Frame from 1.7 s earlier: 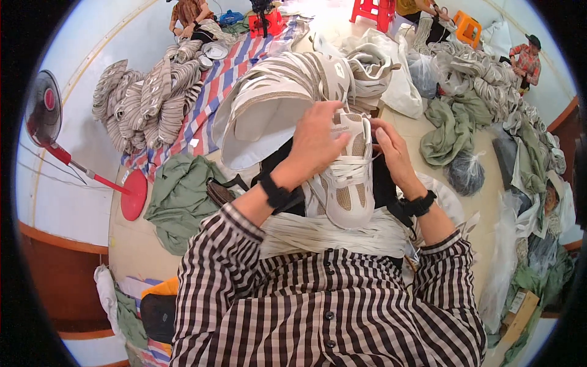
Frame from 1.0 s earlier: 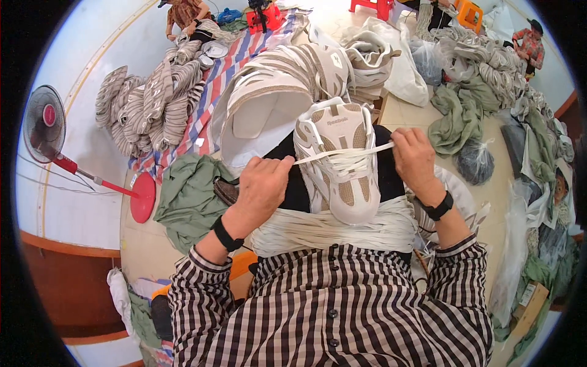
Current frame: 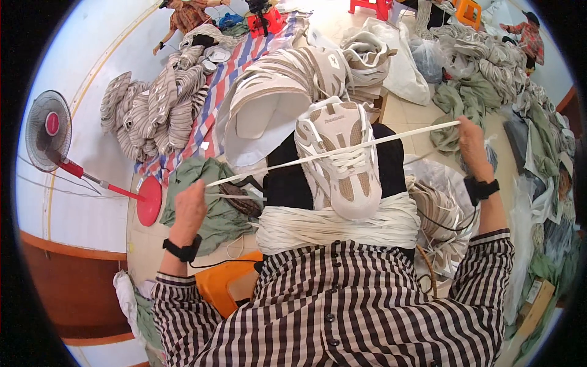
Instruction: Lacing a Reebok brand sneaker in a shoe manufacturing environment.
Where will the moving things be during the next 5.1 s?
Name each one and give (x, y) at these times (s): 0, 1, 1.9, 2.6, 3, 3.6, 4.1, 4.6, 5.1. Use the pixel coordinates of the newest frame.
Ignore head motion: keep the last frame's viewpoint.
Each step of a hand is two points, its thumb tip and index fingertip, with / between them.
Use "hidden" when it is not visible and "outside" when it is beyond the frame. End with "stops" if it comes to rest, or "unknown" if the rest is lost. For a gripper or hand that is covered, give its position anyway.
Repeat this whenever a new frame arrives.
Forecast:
left hand: (202, 194)/(202, 190) (172, 211)/(166, 214) (150, 207)/(151, 210) (155, 200)/(155, 199) (251, 169)/(252, 162) (312, 158)/(309, 146) (314, 159)/(323, 143) (312, 160)/(324, 142) (319, 152)/(326, 137)
right hand: (461, 127)/(458, 122) (525, 178)/(522, 175) (378, 137)/(376, 137) (376, 142)/(375, 137) (372, 143)/(372, 138) (371, 142)/(369, 133) (372, 140)/(370, 132) (375, 142)/(373, 134) (369, 140)/(360, 131)

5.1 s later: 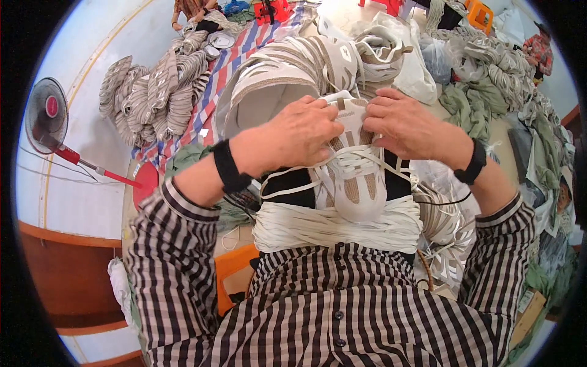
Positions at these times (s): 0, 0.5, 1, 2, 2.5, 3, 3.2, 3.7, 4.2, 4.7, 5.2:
white and beige Reebok sneaker upper: (353, 160) (351, 161) (354, 165) (345, 117) (345, 117) (355, 163) (355, 161) (353, 160) stops
flat white shoelace: (356, 161) (357, 162) (364, 162) hidden hidden (366, 153) (366, 149) (365, 151) (361, 152) stops
left hand: (327, 148)/(335, 133) (328, 155)/(333, 145) (334, 152)/(331, 147) (396, 306)/(401, 303) unknown
right hand: (380, 140)/(371, 130) (387, 147)/(381, 139) (377, 142)/(377, 140) (135, 300)/(130, 288) (386, 171)/(375, 158) (404, 155)/(405, 153) (407, 134)/(401, 134) (427, 140)/(415, 152) (420, 148)/(415, 156) (401, 149)/(402, 136) (407, 122)/(399, 117)

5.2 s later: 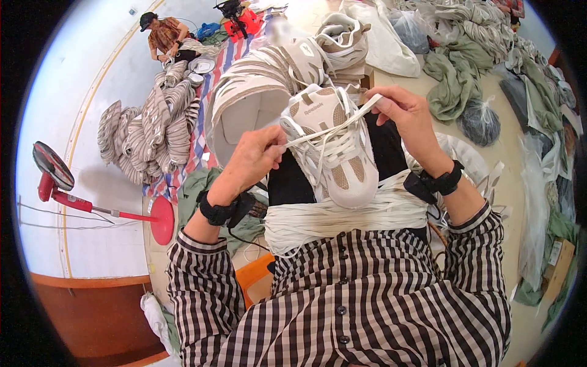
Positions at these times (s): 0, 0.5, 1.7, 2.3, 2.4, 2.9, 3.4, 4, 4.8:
flat white shoelace: (337, 139) (335, 139) (334, 145) (345, 136) (342, 135) (334, 137) (333, 138) (326, 142) (347, 132)
left hand: (282, 148)/(281, 149) (234, 166)/(232, 166) (317, 152)/(311, 149) (324, 156)/(327, 146) (317, 153)/(320, 141) (308, 150)/(309, 131) (302, 146)/(303, 129) (297, 138)/(294, 132) (290, 119)/(289, 107)
right hand: (378, 99)/(369, 96) (363, 113)/(360, 131) (342, 121)/(342, 115) (425, 71)/(421, 66) (432, 60)/(429, 53) (448, 36)/(437, 27) (427, 41)/(426, 44) (342, 118)/(335, 111) unknown

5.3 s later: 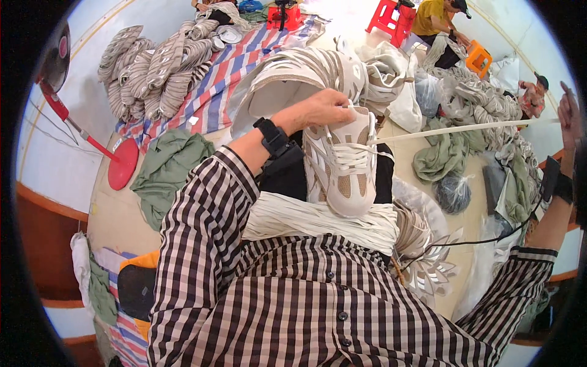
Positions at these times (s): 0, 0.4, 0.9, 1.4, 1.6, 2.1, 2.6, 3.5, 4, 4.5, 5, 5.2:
left hand: (348, 119)/(340, 117) (348, 118)/(338, 120) (349, 118)/(340, 120) (350, 118)/(341, 121) (350, 119)/(342, 121) (351, 118)/(341, 120) (352, 119)/(345, 120) (347, 119)/(342, 113) (337, 139)/(336, 132) (337, 137)/(338, 132) (261, 148)/(261, 144) (196, 172)/(194, 170)
right hand: (561, 91)/(554, 86) (449, 138)/(443, 140) (380, 140)/(376, 139) (366, 143)/(364, 137) (366, 146)/(368, 143) (365, 144)/(367, 141) (363, 145)/(362, 142) (367, 147)/(363, 140) (358, 147)/(356, 140) (357, 150)/(353, 138) (395, 116)/(388, 114) (406, 106)/(399, 108)

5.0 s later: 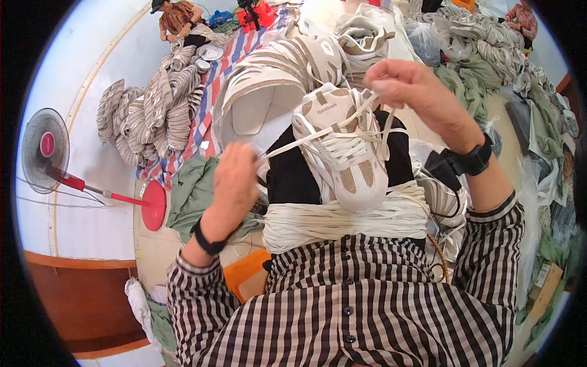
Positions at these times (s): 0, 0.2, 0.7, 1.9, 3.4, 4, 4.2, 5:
left hand: (255, 166)/(252, 162) (208, 204)/(206, 202) (157, 221)/(155, 222) (339, 122)/(346, 110) (345, 175)/(349, 168) (323, 124)/(318, 122) (323, 131)/(319, 132) (323, 136)/(326, 132)
right hand: (375, 88)/(367, 88) (383, 72)/(377, 76) (342, 101)/(348, 99) (456, 74)/(448, 69) (371, 172)/(374, 170) (335, 96)/(331, 82) (333, 103)/(328, 94) (334, 100)/(332, 95)

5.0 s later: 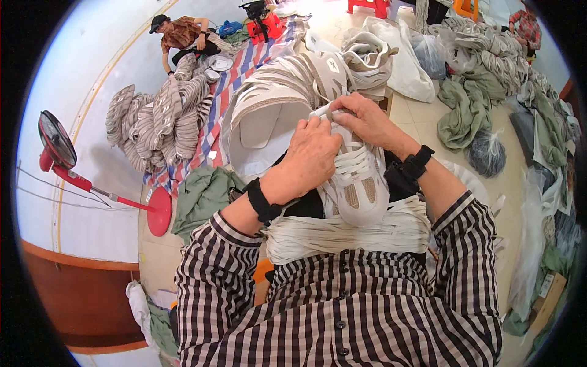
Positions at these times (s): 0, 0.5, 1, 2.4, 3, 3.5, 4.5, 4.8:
left hand: (327, 152)/(330, 148) (332, 150)/(333, 147) (329, 152)/(329, 149) (339, 146)/(341, 142) (342, 143)/(340, 139) (336, 146)/(332, 144) (338, 144)/(334, 142) (333, 146)/(326, 147)
right hand: (339, 117)/(336, 112) (338, 116)/(336, 112) (338, 117)/(336, 110) (360, 142)/(358, 134) (363, 141)/(360, 134) (364, 137)/(363, 132) (378, 131)/(378, 122) (354, 144)/(354, 140)

